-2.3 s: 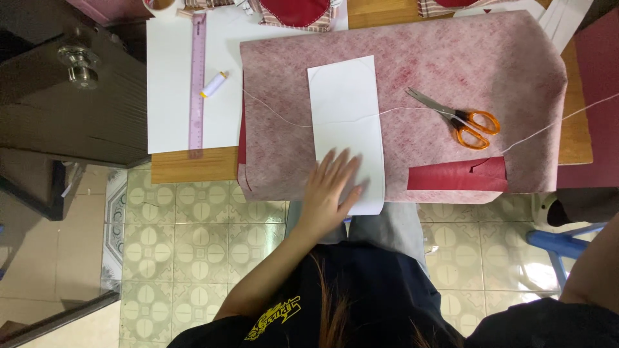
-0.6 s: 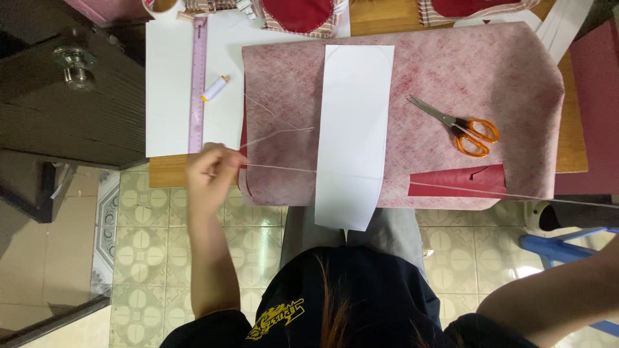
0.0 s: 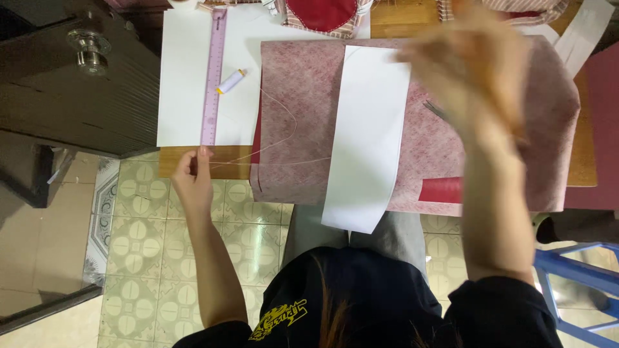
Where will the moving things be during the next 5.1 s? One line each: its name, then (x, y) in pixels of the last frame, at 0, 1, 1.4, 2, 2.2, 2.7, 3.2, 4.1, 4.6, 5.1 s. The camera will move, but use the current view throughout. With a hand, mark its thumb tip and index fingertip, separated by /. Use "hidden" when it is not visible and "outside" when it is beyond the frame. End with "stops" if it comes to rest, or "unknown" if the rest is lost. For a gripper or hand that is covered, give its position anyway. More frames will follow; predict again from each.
orange-handled scissors: (440, 113) (440, 113) (440, 113) (440, 113) (440, 113) (440, 113) (440, 113) (440, 113) (440, 113) (485, 124)
orange pencil: (491, 87) (289, 84) (315, 80) (400, 160) (405, 166) (412, 124) (411, 122) (382, 138) (481, 164) (499, 167)
long strand of white thread: (276, 161) (286, 129) stops
left hand: (202, 149)/(213, 155) (212, 160)/(214, 162) (204, 163)/(199, 158) (287, 154)/(283, 143) (345, 164)/(346, 140) stops
right hand: (413, 52)/(452, 41) (301, 85)/(290, 78) (284, 81)/(306, 79) (373, 165)/(389, 155) (376, 173)/(392, 160) (413, 100)/(388, 103) (397, 102)/(388, 108) (364, 130)/(369, 130) (459, 146)/(468, 151) (492, 161)/(498, 164)

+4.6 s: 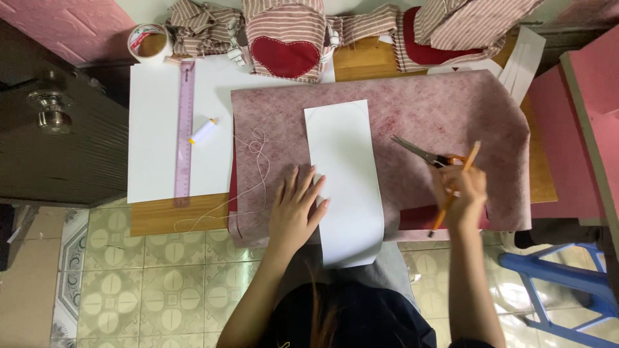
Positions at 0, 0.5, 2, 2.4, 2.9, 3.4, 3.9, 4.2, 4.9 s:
white paper pattern strip: (345, 182) (345, 182) (345, 182) (350, 185) (345, 175) (328, 155) (326, 155) (326, 154) (335, 159)
orange-handled scissors: (437, 161) (442, 163) (385, 167) (373, 171) (396, 172) (392, 165) (373, 161) (371, 167) (378, 164)
orange pencil: (455, 189) (472, 190) (405, 194) (393, 196) (412, 203) (408, 195) (392, 188) (391, 191) (395, 188)
left hand: (328, 201)/(325, 177) (329, 200)/(325, 177) (331, 202)/(324, 174) (337, 203)/(328, 171) (338, 190)/(312, 169) (319, 168)/(302, 144) (318, 169)/(304, 145) (318, 169)/(304, 148) (321, 179)/(312, 158)
right hand: (432, 173)/(441, 178) (464, 185)/(470, 187) (391, 185)/(399, 193) (381, 184)/(390, 197) (393, 186)/(407, 197) (377, 181)/(396, 190) (370, 172)/(384, 184) stops

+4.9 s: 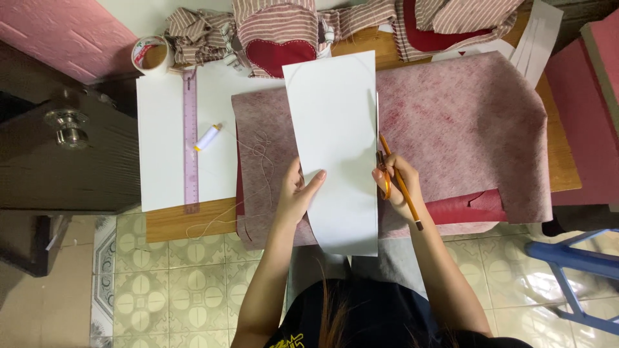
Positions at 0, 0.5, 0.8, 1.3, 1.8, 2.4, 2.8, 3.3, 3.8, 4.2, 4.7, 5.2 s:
white paper pattern strip: (339, 155) (345, 162) (349, 166) (353, 169) (350, 168) (344, 163) (348, 166) (353, 171) (352, 166) (348, 163) (351, 169) (337, 162)
orange-handled scissors: (380, 158) (388, 153) (393, 150) (398, 147) (397, 144) (388, 147) (394, 145) (401, 145) (410, 140) (393, 144) (398, 143) (418, 145)
orange pencil: (400, 181) (405, 181) (407, 181) (413, 178) (413, 180) (404, 177) (408, 177) (414, 177) (421, 180) (410, 176) (414, 176) (427, 180)
left hand: (324, 177)/(314, 156) (330, 179)/(321, 156) (334, 181)/(326, 159) (333, 185)/(327, 162) (333, 183)/(327, 160) (329, 179)/(321, 156) (331, 182)/(324, 158) (336, 186)/(330, 163) (334, 184)/(328, 162) (330, 183)/(324, 164) (336, 183)/(329, 160) (326, 173)/(316, 152)
right hand: (376, 169)/(390, 177) (378, 166)/(392, 175) (384, 163)/(397, 174) (390, 161)/(403, 175) (389, 158)/(404, 175) (383, 161)/(394, 170) (387, 158)/(396, 169) (395, 156)/(405, 169) (401, 153)/(411, 171) (391, 158)/(399, 168) (393, 155)/(405, 171) (413, 164)/(425, 166)

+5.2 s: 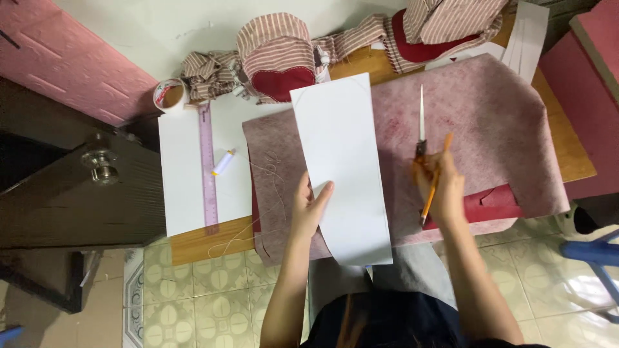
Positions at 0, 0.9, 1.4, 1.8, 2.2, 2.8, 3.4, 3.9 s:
white paper pattern strip: (343, 171) (342, 162) (351, 158) (352, 157) (349, 155) (346, 156) (340, 154) (347, 155)
orange-handled scissors: (422, 148) (441, 133) (441, 133) (441, 133) (441, 133) (441, 137) (391, 131) (389, 133)
orange pencil: (435, 181) (397, 189) (415, 188) (410, 189) (451, 174) (460, 158) (424, 164) (422, 165)
right hand: (419, 166)/(431, 167) (369, 184)/(390, 186) (387, 174)/(409, 186) (383, 176)/(404, 189) (433, 159)/(445, 167) (451, 154)/(458, 157) (392, 152)/(416, 159) (393, 154)/(416, 161)

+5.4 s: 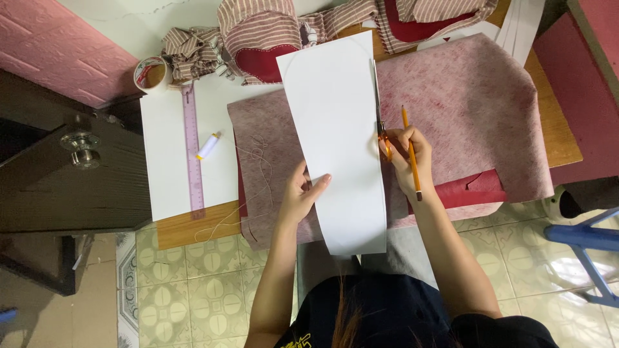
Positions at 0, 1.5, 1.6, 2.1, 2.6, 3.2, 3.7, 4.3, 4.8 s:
white paper pattern strip: (340, 147) (345, 150) (345, 149) (351, 153) (348, 153) (358, 161) (359, 162) (336, 147) (325, 139)
orange-handled scissors: (380, 126) (386, 127) (386, 128) (394, 122) (391, 123) (406, 121) (407, 121) (400, 125) (385, 169)
orange pencil: (411, 153) (412, 152) (412, 153) (417, 152) (419, 152) (424, 151) (427, 153) (424, 155) (420, 195)
left hand: (328, 179)/(319, 155) (333, 182)/(327, 161) (333, 183)/(327, 162) (340, 184)/(335, 166) (336, 183)/(331, 164) (342, 186)/(340, 167) (342, 187)/(340, 168) (328, 180)/(321, 162) (322, 174)/(312, 155)
right hand: (380, 138)/(403, 150) (381, 139)/(404, 149) (382, 139)/(405, 150) (389, 136)/(411, 151) (390, 139)/(408, 147) (399, 137)/(412, 145) (397, 135)/(414, 149) (391, 142)/(405, 146) (385, 188)/(397, 188)

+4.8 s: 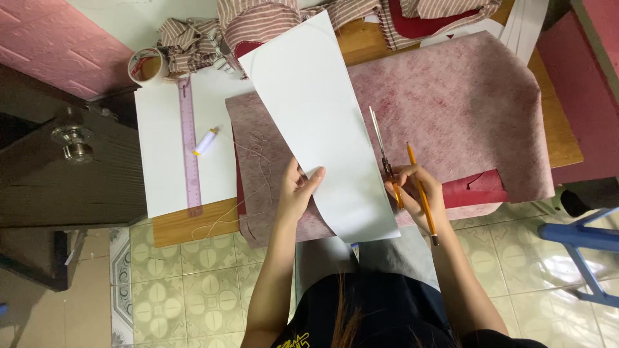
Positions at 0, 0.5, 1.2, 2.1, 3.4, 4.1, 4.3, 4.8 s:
white paper pattern strip: (326, 135) (328, 136) (330, 138) (332, 141) (327, 147) stops
orange-handled scissors: (387, 166) (386, 180) (387, 180) (389, 181) (384, 184) stops
orange pencil: (422, 193) (426, 206) (422, 205) (423, 205) (418, 209) stops
left hand: (322, 170)/(312, 151) (322, 168)/(309, 147) (323, 167)/(311, 145) (323, 173)/(314, 155) (321, 176)/(315, 174) (320, 176)/(313, 180) stops
right hand: (386, 186)/(398, 186) (388, 195)/(401, 201) (389, 192)/(405, 202) (389, 193)/(405, 201) (385, 199)/(400, 206) stops

